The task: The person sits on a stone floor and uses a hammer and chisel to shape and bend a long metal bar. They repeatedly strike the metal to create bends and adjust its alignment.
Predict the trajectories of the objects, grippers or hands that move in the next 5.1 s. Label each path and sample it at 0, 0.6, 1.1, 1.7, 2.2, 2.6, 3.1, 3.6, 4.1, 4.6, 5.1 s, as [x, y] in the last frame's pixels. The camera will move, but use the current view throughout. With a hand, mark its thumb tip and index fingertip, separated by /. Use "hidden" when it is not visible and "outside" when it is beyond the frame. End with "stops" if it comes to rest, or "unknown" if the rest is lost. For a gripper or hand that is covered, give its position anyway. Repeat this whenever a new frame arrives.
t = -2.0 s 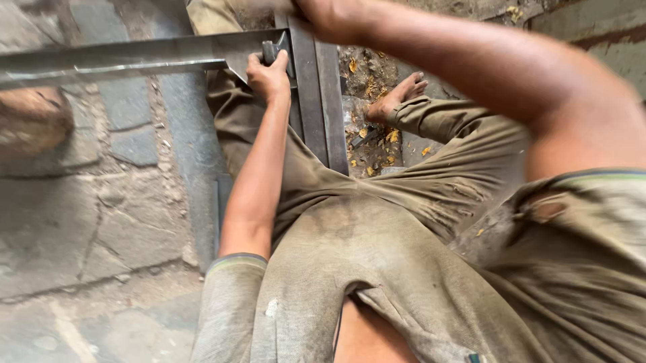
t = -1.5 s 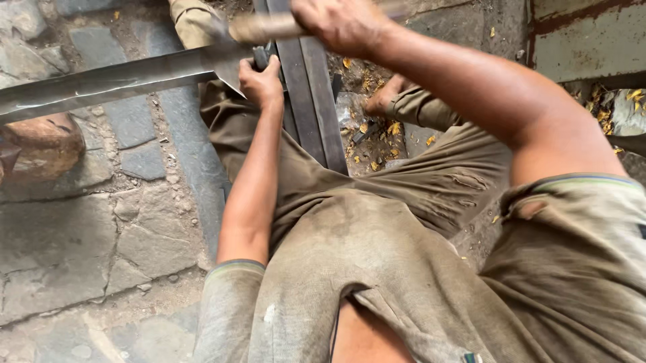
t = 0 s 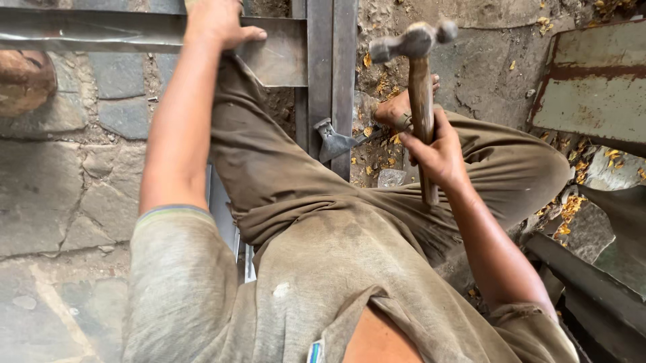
long sheet-metal bar with wide ends: [121, 33] [174, 79] [171, 128] [164, 131] [169, 134] [169, 133] [164, 140] [160, 143] [162, 140] [159, 137] [169, 136]
ball-peen hammer with wooden handle: [421, 91] [388, 67] [389, 61] [373, 68] [380, 65] [386, 57] [382, 82] [400, 102] [401, 59] [404, 65] [379, 60]
left hand: [260, 37]/[233, 13] [313, 52]/[284, 43] [310, 46]/[280, 48] [319, 41]/[289, 44] [321, 45]/[291, 49] [314, 44]/[284, 45] [312, 52]/[281, 54] [302, 51]/[271, 54] [304, 51]/[274, 54] [318, 36]/[288, 38] [326, 34]/[291, 28]
right hand: [403, 132]/[416, 113] [405, 94]/[405, 57] [402, 90]/[403, 53] [384, 119]/[391, 66] [391, 104]/[391, 67] [386, 120]/[405, 67] [389, 125]/[401, 85] [403, 112]/[413, 86] [400, 68]/[417, 37] [408, 83]/[419, 52] [384, 92]/[395, 53]

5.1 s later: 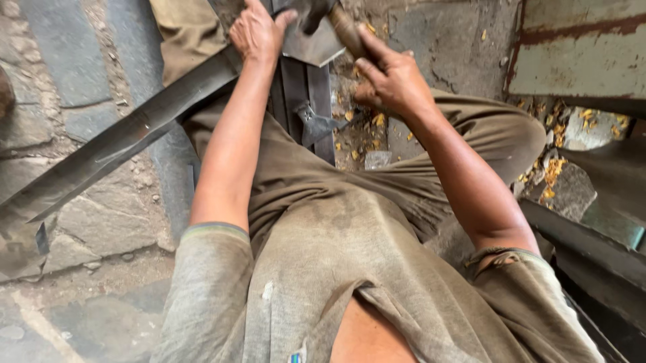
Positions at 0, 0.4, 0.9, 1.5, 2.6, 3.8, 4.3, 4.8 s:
long sheet-metal bar with wide ends: [136, 131] [125, 134] [52, 142] outside [81, 68] stops
ball-peen hammer with wooden handle: [348, 32] [383, 78] [346, 117] [366, 157] hidden hidden hidden hidden
wide-bladed steel chisel: [315, 125] [315, 125] [315, 125] [315, 125] [315, 125] [315, 125] [311, 122] [221, 65]
left hand: [292, 12]/[254, 10] [290, 17]/[254, 15] outside outside [226, 91]/[183, 26] [257, 99]/[247, 71] [316, 129]/[296, 102] [230, 71]/[211, 46]
right hand: [355, 62]/[362, 19] [383, 86]/[386, 71] [352, 81]/[358, 65] outside [299, 49]/outside [283, 63]/[275, 16] [285, 58]/[276, 12] [284, 62]/[274, 20]

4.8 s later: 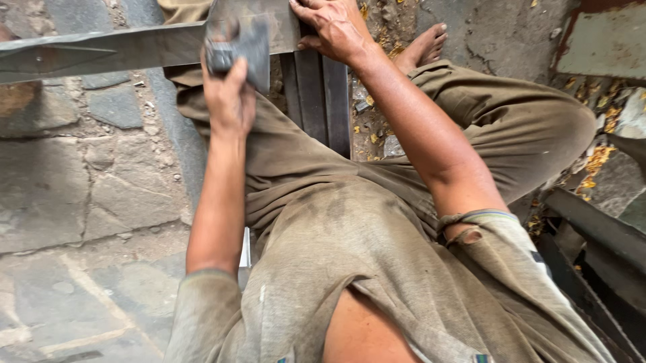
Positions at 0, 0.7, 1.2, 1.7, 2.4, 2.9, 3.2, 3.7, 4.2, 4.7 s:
ball-peen hammer with wooden handle: [360, 81] [360, 81] [360, 81] [360, 81] [360, 81] [360, 81] [360, 81] [360, 81] [360, 81] [348, 92]
wide-bladed steel chisel: [234, 55] [154, 92] [149, 82] [148, 91] [226, 24] [263, 14] [269, 6] [265, 10] stops
left hand: [243, 64]/[223, 35] [135, 61]/[128, 64] [135, 57]/[136, 56] [133, 67]/[118, 66] [229, 30]/outside [281, 28]/outside [290, 24]/outside stops
right hand: [301, 46]/outside [304, 53]/[294, 6] [297, 50]/[285, 1] [297, 52]/[288, 1] [297, 50]/outside [299, 49]/outside [299, 51]/outside [299, 53]/[292, 1] [343, 16]/outside [338, 106]/[349, 105]

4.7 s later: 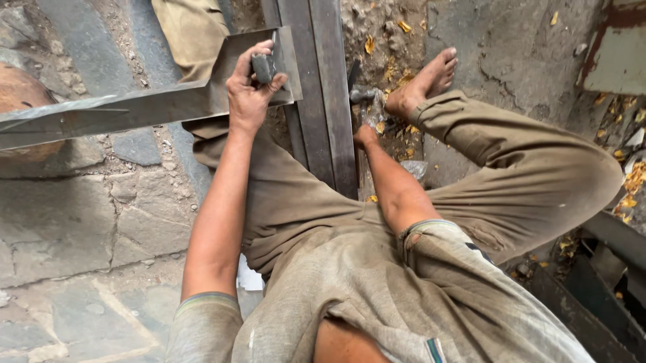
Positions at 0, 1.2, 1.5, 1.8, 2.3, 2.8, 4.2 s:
long sheet-metal bar with wide ends: [116, 113] [116, 113] [116, 113] [116, 113] [116, 113] [123, 105] [67, 140]
ball-peen hammer with wooden handle: [358, 116] [367, 127] [352, 118] [545, 277] [365, 179] [357, 175] hidden
wide-bladed steel chisel: [265, 66] [271, 57] [275, 53] [277, 53] [263, 68] [259, 73] [264, 66]
left hand: [287, 76]/[267, 50] [290, 67]/[267, 40] [295, 67]/[270, 34] [296, 70]/[270, 34] [282, 78]/[259, 50] [278, 82]/[258, 55] [285, 83]/[266, 56]
right hand: [348, 131]/[359, 129] [377, 163]/[379, 156] [378, 159]/[384, 155] [390, 208]/[386, 149] [369, 203]/[378, 207] [293, 81]/[309, 78] [208, 116]/[207, 78]

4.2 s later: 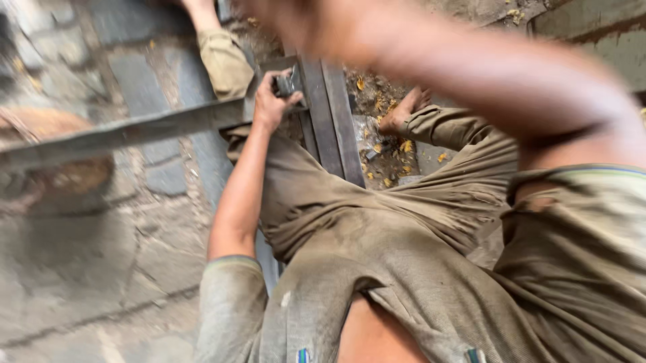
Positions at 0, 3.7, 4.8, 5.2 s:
ball-peen hammer with wooden handle: hidden hidden [390, 92] [372, 126]
wide-bladed steel chisel: [286, 85] [286, 87] [371, 127] [365, 135]
left hand: [301, 96]/[287, 78] [298, 91]/[290, 93] [377, 142]/[379, 139] [270, 108]/[252, 98]

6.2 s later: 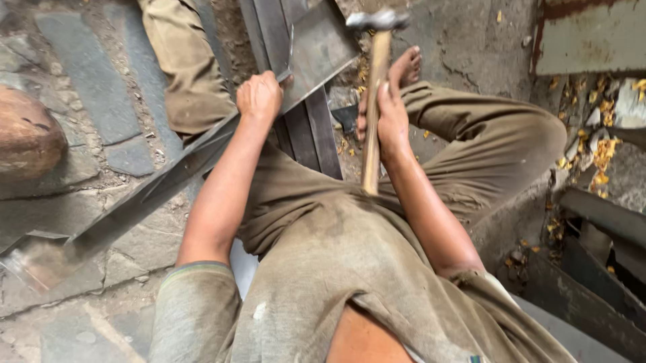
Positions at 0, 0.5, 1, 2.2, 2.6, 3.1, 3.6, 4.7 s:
long sheet-metal bar with wide ends: [167, 182] [173, 186] [176, 188] [177, 187] [180, 75] [296, 3] hidden outside
ball-peen hammer with wooden handle: [378, 81] [370, 66] [359, 82] [403, 76] [344, 129] [335, 141] stops
left hand: [287, 80]/[270, 88] [286, 76]/[268, 87] [285, 71]/[267, 81] [285, 68]/[267, 76] [205, 36]/[189, 45] [167, 40]/[146, 47] outside [214, 123]/[197, 120]
right hand: [385, 86]/[374, 87] [367, 72]/[386, 55] [354, 89]/[359, 76] [383, 88]/[404, 67] [337, 146]/[335, 129] unknown

